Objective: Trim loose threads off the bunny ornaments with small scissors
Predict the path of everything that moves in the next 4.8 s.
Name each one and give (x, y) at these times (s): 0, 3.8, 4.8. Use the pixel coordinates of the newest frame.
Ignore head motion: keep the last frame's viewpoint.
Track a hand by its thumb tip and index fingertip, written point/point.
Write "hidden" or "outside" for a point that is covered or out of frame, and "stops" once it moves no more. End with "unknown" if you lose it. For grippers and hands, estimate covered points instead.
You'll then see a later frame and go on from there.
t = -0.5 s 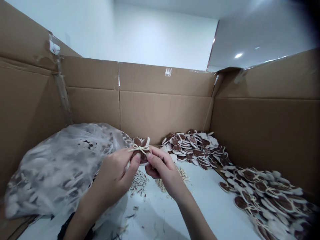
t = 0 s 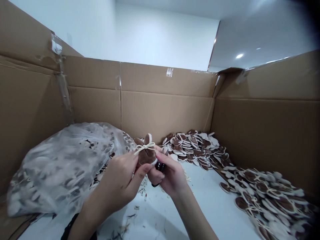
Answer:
small black thread snips: (159, 169) hidden (148, 177)
brown and white bunny ornament: hidden (133, 151) (131, 137)
cream cord bow: hidden (135, 144) (130, 133)
left hand: (149, 162)/(151, 166) (124, 160)/(132, 158) (125, 146)/(121, 146)
right hand: (153, 151)/(153, 159) (279, 180)/(284, 177) (152, 150)/(136, 154)

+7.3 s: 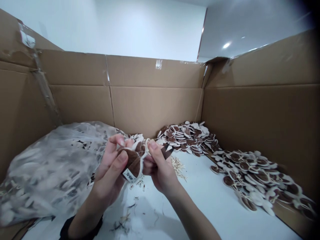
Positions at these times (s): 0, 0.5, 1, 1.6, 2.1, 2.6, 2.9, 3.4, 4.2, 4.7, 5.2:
small black thread snips: (166, 152) (163, 146) (231, 138) (187, 134) (166, 132) (141, 149) (143, 150) (151, 152) (143, 148) (144, 148) (144, 151)
brown and white bunny ornament: (132, 162) (133, 153) (62, 132) (108, 129) (129, 142) (129, 146) (131, 145) (137, 147) (134, 145) (136, 146) (135, 150)
cream cord bow: (145, 149) (148, 141) hidden hidden hidden hidden hidden hidden hidden hidden hidden
left hand: (128, 151)/(124, 147) (131, 145)/(127, 141) (97, 135)/(90, 135) (105, 132)/(102, 121) (132, 143)/(127, 133) (134, 147)/(129, 137) (136, 148)/(131, 135) (142, 150)/(139, 139) (136, 147)/(136, 139) (139, 150)/(135, 151) (138, 155)/(134, 154)
right hand: (149, 140)/(152, 162) (153, 136)/(155, 157) (212, 138)/(213, 162) (181, 133)/(182, 135) (168, 134)/(158, 124) (144, 154)/(137, 143) (146, 154)/(138, 143) (150, 151)/(146, 140) (151, 140)/(145, 141) (146, 140)/(147, 138) (148, 142)/(149, 142)

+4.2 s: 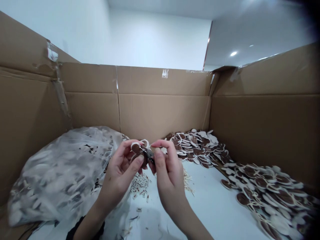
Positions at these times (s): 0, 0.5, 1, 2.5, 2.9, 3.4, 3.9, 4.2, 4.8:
small black thread snips: (149, 156) (150, 156) (150, 160) (178, 158) (175, 155) (171, 156) (166, 158) (155, 162) (166, 157)
brown and white bunny ornament: (141, 152) (142, 154) (142, 158) (152, 147) (151, 153) (148, 153) (147, 154) (144, 156) (152, 149)
left hand: (143, 154)/(143, 146) (145, 158)/(142, 159) (144, 163)/(140, 162) (133, 161)/(139, 160) (139, 162)/(148, 158) (135, 167)/(138, 163) (138, 159)/(141, 170) (138, 162)/(146, 170) (136, 164)/(144, 172)
right hand: (157, 149)/(151, 149) (153, 148)/(153, 145) (155, 150)/(156, 150) (159, 154)/(158, 152) (158, 148)/(159, 153) (155, 149)/(156, 152) (152, 151)/(149, 143) (149, 148)/(136, 152) (146, 151)/(148, 151)

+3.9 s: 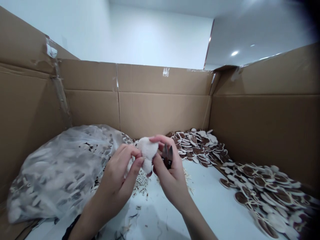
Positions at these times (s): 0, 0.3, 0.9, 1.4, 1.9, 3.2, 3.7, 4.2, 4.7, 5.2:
small black thread snips: (167, 157) (156, 160) (167, 155) (182, 140) (159, 148) hidden (311, 155) (284, 161) (235, 145) (162, 154)
brown and white bunny ornament: (147, 153) (145, 155) (153, 147) (171, 135) (146, 152) hidden hidden hidden hidden hidden
brown and white bunny ornament: hidden hidden hidden hidden hidden hidden hidden hidden (111, 137) (132, 156)
left hand: (138, 158)/(142, 168) (139, 160)/(147, 168) (137, 162)/(145, 170) (130, 181)/(124, 197) (128, 166)/(135, 176) (108, 155)/(107, 161) unknown
right hand: (152, 149)/(150, 141) (150, 146)/(137, 150) (147, 149)/(149, 149) (169, 131)/(171, 138) (145, 148)/(150, 161) unknown

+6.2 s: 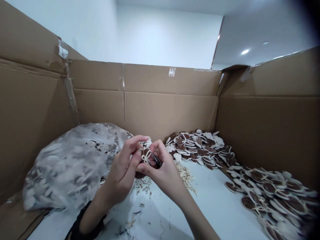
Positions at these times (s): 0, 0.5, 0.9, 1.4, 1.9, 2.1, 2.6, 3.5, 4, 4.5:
small black thread snips: (157, 160) (150, 165) (149, 169) (144, 171) (165, 158) (165, 156) (166, 158) (171, 171) (176, 176) (204, 139)
brown and white bunny ornament: (142, 163) (141, 163) (141, 167) (141, 164) (152, 159) (146, 156) (150, 160) (141, 179) (139, 198) (113, 138)
cream cord bow: (146, 157) (147, 154) (145, 159) hidden hidden hidden hidden (152, 181) (160, 194) hidden
left hand: (138, 150)/(148, 139) (141, 146)/(146, 141) (141, 147)/(144, 144) (140, 146)/(144, 142) (163, 165)/(154, 143) (150, 154)/(149, 144) (155, 161)/(153, 147) (139, 164)/(142, 163) (134, 162)/(138, 168) (118, 139)/(118, 129)
right hand: (135, 166)/(151, 157) (142, 158)/(140, 149) (142, 160)/(142, 160) (146, 155)/(143, 163) (155, 149)/(154, 154) (155, 147)/(152, 153) (155, 147)/(154, 154) (162, 167)/(164, 177) (184, 185)/(171, 193) (189, 135)/(190, 138)

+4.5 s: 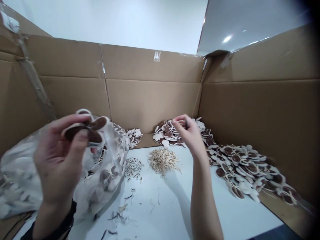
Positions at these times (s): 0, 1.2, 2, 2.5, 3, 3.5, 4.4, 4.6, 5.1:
small black thread snips: (186, 124) (137, 145) (137, 147) (135, 148) (135, 145) (137, 149) (160, 151) (150, 152) (146, 152)
brown and white bunny ornament: (86, 130) (130, 136) (124, 147) (122, 150) (127, 149) (126, 154) (121, 154) (126, 160) (123, 169)
left hand: (93, 131)/(91, 119) (125, 140)/(123, 133) (122, 138)/(127, 136) (122, 139)/(129, 137) (126, 144)/(131, 138) (126, 149)/(131, 139) (108, 149)/(114, 136) (114, 153)/(121, 140) (110, 151)/(104, 140)
right hand: (173, 122)/(174, 124) (141, 148)/(133, 152) (138, 148)/(132, 152) (137, 140)/(138, 148) (139, 138)/(140, 138) (137, 141)/(142, 138) (137, 157)/(142, 135) (124, 163)/(135, 161) (127, 161)/(133, 166)

